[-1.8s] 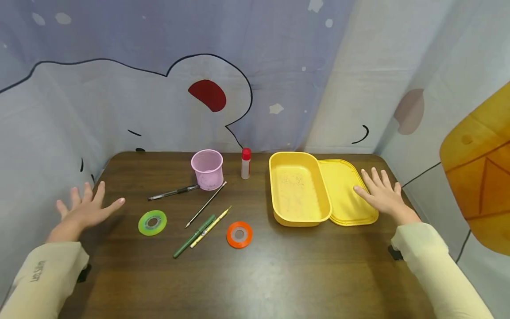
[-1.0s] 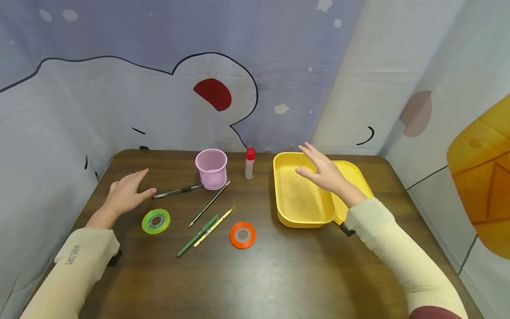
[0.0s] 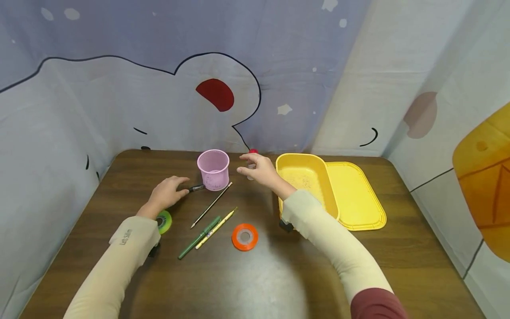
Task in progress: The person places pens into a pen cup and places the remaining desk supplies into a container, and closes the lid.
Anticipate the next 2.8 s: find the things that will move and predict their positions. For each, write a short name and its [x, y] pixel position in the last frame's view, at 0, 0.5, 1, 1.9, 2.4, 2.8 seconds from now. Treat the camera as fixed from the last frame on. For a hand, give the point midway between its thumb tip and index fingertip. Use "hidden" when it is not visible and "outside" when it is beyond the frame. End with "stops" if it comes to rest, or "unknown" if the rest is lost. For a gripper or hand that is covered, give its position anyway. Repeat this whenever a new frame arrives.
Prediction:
black pen: [191, 189] [191, 189] [191, 189] [182, 186] [183, 183] [180, 172]
left hand: [187, 184] [194, 185] [195, 187] [198, 188] [195, 184] [186, 172]
right hand: [237, 164] [222, 165] [219, 164] stops

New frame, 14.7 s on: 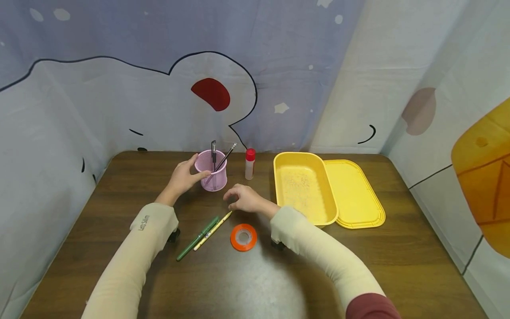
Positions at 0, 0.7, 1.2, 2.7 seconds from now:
yellow pencil: [214, 229] [215, 230] [215, 229] [219, 180]
right hand: [225, 203] [228, 214] [229, 215] [239, 175]

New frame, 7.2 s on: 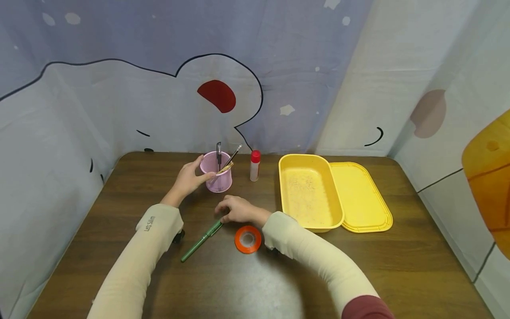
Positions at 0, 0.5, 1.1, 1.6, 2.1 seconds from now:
green pen: [202, 240] [202, 240] [205, 239] [223, 205] [237, 176]
right hand: [217, 217] [218, 223] [221, 222] [240, 195] [254, 173]

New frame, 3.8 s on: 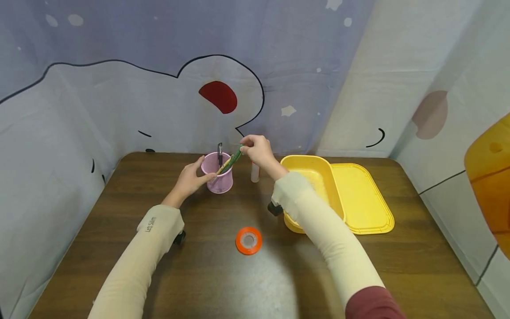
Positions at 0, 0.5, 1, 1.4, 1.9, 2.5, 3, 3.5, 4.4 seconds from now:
left hand: [208, 164] [208, 165] [208, 165] [208, 165] [207, 164] [202, 167] [205, 186] [227, 210] [248, 235]
right hand: [239, 147] [231, 154] [230, 159] [239, 159] [261, 164] [299, 167] [323, 171] [332, 179] [332, 183]

